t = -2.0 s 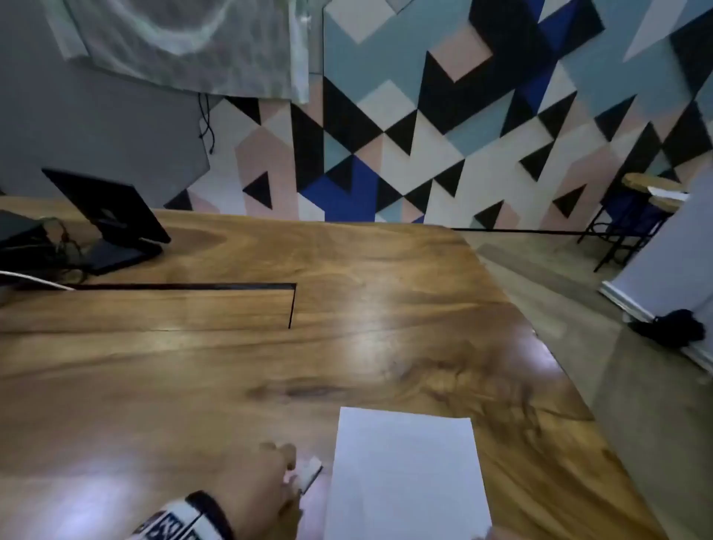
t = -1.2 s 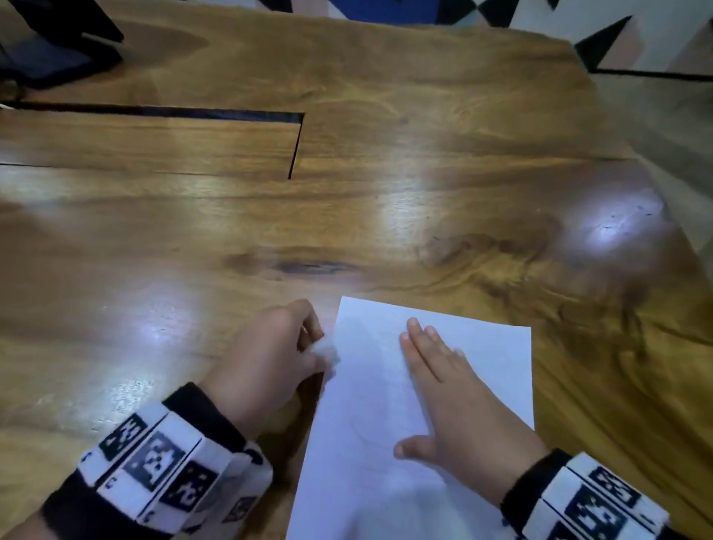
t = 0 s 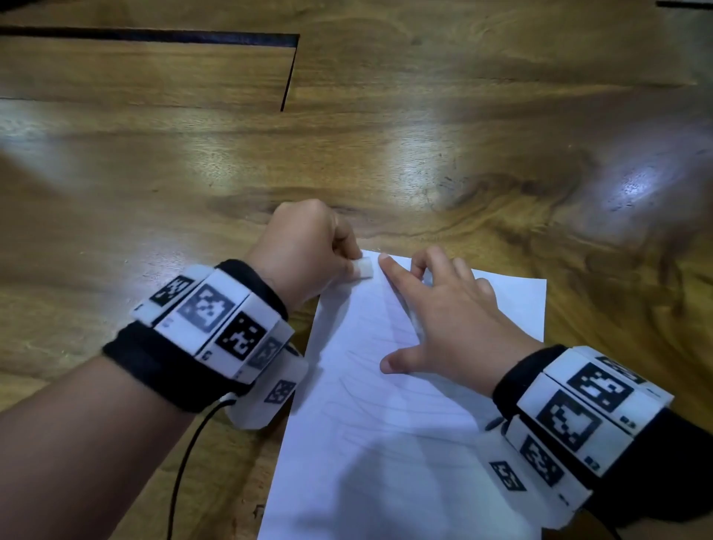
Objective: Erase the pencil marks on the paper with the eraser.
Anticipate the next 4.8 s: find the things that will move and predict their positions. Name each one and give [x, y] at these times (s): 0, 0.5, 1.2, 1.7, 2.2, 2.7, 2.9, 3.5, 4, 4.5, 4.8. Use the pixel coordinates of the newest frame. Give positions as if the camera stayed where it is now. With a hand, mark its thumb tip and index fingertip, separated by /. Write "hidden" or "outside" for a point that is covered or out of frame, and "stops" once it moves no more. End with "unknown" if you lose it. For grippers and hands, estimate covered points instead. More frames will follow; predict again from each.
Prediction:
small white eraser: [362, 268] [369, 256] [355, 265] [352, 259] [362, 279] [355, 334] [347, 334] [371, 265] [367, 304] [371, 295] [372, 271]
left hand: [367, 270]/[363, 262] [368, 258]/[364, 254] [360, 267]/[355, 259] [353, 257]/[348, 252] [367, 281]/[360, 279] [358, 332]/[351, 331] [358, 335]/[346, 324] [370, 265]/[366, 257] [362, 302]/[364, 300] [376, 295]/[372, 288] [370, 270]/[366, 266]
right hand: [371, 369]/[375, 252] [370, 370]/[376, 253] [371, 367]/[377, 252] [371, 368]/[377, 251] [370, 364]/[376, 249] [397, 386]/[397, 262] [388, 392]/[397, 267] [388, 391]/[394, 266] [387, 393]/[395, 266] [391, 381]/[374, 255] [413, 377]/[380, 257]

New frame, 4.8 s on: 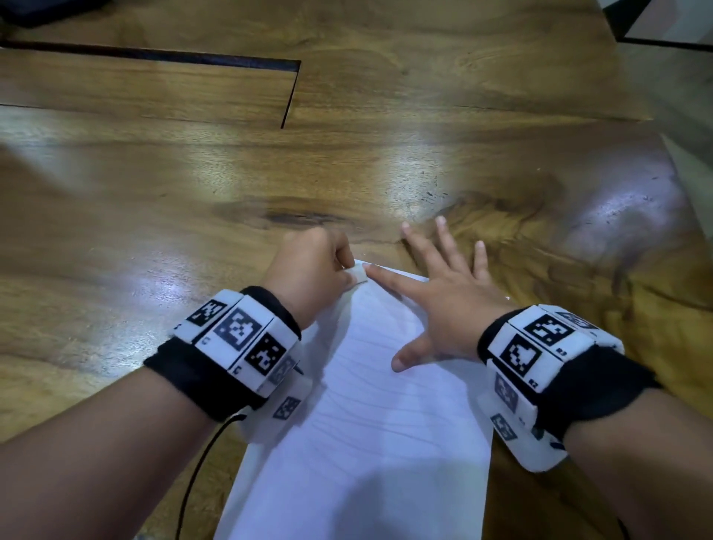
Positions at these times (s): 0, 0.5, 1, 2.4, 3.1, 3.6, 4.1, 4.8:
small white eraser: [358, 274] [356, 283] [328, 343] [325, 364] [313, 353] [334, 320] [364, 312] [343, 323]
left hand: [356, 273]/[352, 268] [356, 278]/[352, 277] [328, 341]/[315, 344] [339, 363]/[322, 363] [326, 355]/[317, 346] [338, 316]/[333, 312] [366, 302]/[365, 302] [341, 316]/[341, 314]
right hand: [392, 370]/[365, 262] [389, 371]/[367, 264] [390, 372]/[365, 264] [392, 377]/[363, 268] [381, 376]/[366, 269] [405, 312]/[348, 255] [405, 316]/[352, 256] [408, 326]/[355, 268]

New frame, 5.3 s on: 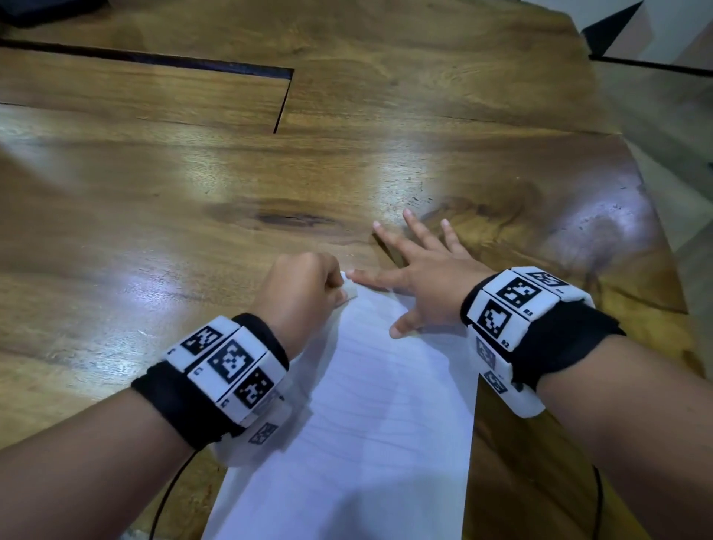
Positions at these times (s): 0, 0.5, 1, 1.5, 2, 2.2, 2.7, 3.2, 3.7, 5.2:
small white eraser: [346, 292] [350, 308] [356, 293] [344, 323] [335, 347] [316, 372] [318, 367] [349, 306] [359, 294] [366, 302]
left hand: [351, 290]/[343, 288] [352, 299]/[344, 301] [359, 291]/[350, 288] [352, 322]/[334, 323] [338, 345]/[328, 347] [329, 368]/[314, 365] [319, 371]/[305, 371] [346, 308]/[348, 299] [357, 291]/[359, 289] [362, 299]/[364, 297]
right hand: [389, 331]/[346, 270] [388, 332]/[346, 268] [388, 332]/[348, 268] [389, 332]/[347, 269] [391, 332]/[346, 269] [391, 333]/[346, 268] [388, 330]/[348, 263] [369, 394]/[372, 299] [370, 393]/[371, 300] [374, 400]/[348, 325]

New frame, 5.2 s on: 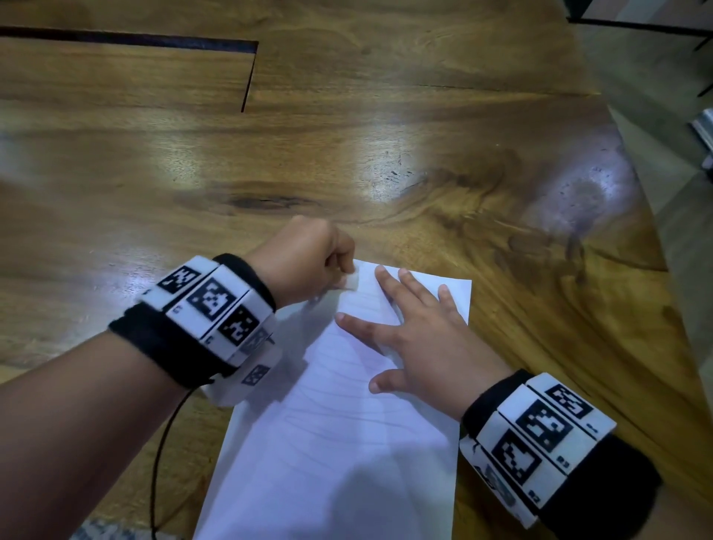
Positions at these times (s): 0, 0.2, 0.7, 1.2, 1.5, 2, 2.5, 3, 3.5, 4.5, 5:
small white eraser: [350, 282] [351, 274] [354, 271] [336, 286] [349, 282] [352, 298] [342, 308] [354, 304] [376, 278] [365, 317] [341, 329]
left hand: [345, 279]/[347, 277] [347, 274]/[353, 271] [356, 270]/[354, 266] [337, 280]/[337, 278] [343, 276]/[345, 277] [349, 292]/[353, 289] [338, 304]/[338, 304] [352, 299]/[352, 298] [373, 276]/[374, 274] [359, 309]/[359, 312] [339, 323]/[335, 327]
right hand: [364, 379]/[333, 306] [364, 378]/[333, 305] [363, 379]/[332, 306] [363, 378]/[332, 308] [363, 378]/[332, 307] [361, 379]/[330, 310] [380, 377]/[346, 313] [384, 377]/[348, 313] [383, 379]/[346, 319] [382, 379]/[345, 323] [380, 380]/[339, 329]

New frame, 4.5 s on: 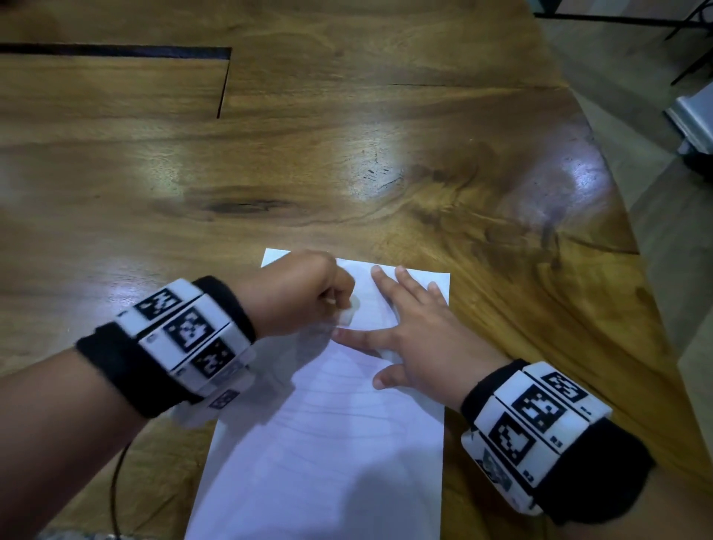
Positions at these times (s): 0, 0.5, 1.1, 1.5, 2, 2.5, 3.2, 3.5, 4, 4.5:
small white eraser: [346, 314] [323, 327] [336, 306] [332, 307] [331, 308] [305, 334] [279, 383] [322, 346] [315, 373] [331, 354]
left hand: [340, 306]/[340, 310] [321, 321]/[317, 325] [345, 305]/[333, 309] [347, 303]/[329, 307] [341, 304]/[325, 308] [318, 331]/[294, 335] [279, 384]/[283, 373] [330, 343]/[316, 345] [314, 371]/[312, 374] [337, 355]/[330, 354]
right hand: [366, 374]/[327, 321] [364, 376]/[321, 327] [367, 362]/[360, 273] [365, 361]/[358, 273] [366, 361]/[361, 270] [351, 366]/[352, 268] stops

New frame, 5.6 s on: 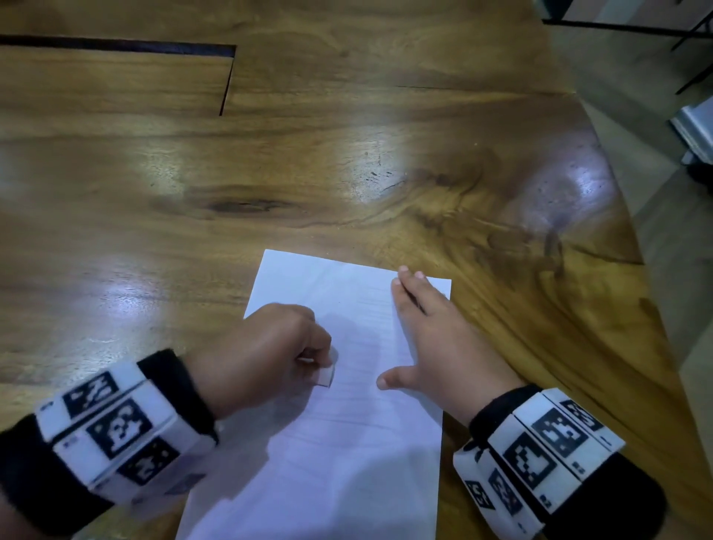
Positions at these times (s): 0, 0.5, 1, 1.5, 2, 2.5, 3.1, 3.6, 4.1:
small white eraser: [324, 374] [354, 318] [360, 296] [359, 307] [355, 315] [349, 357] [340, 389] [346, 353] [346, 363]
left hand: [321, 373]/[323, 373] [357, 315]/[355, 312] [360, 297]/[361, 288] [356, 303]/[358, 299] [361, 310]/[351, 312] [358, 356]/[341, 361] [342, 386]/[342, 386] [351, 345]/[339, 348] [360, 358]/[343, 359]
right hand: [369, 375]/[391, 265] [370, 375]/[384, 268] [365, 376]/[377, 270] [366, 375]/[375, 270] [366, 377]/[375, 271] [365, 375]/[375, 270] [364, 375]/[375, 269] [369, 379]/[390, 267] [368, 377]/[390, 266]

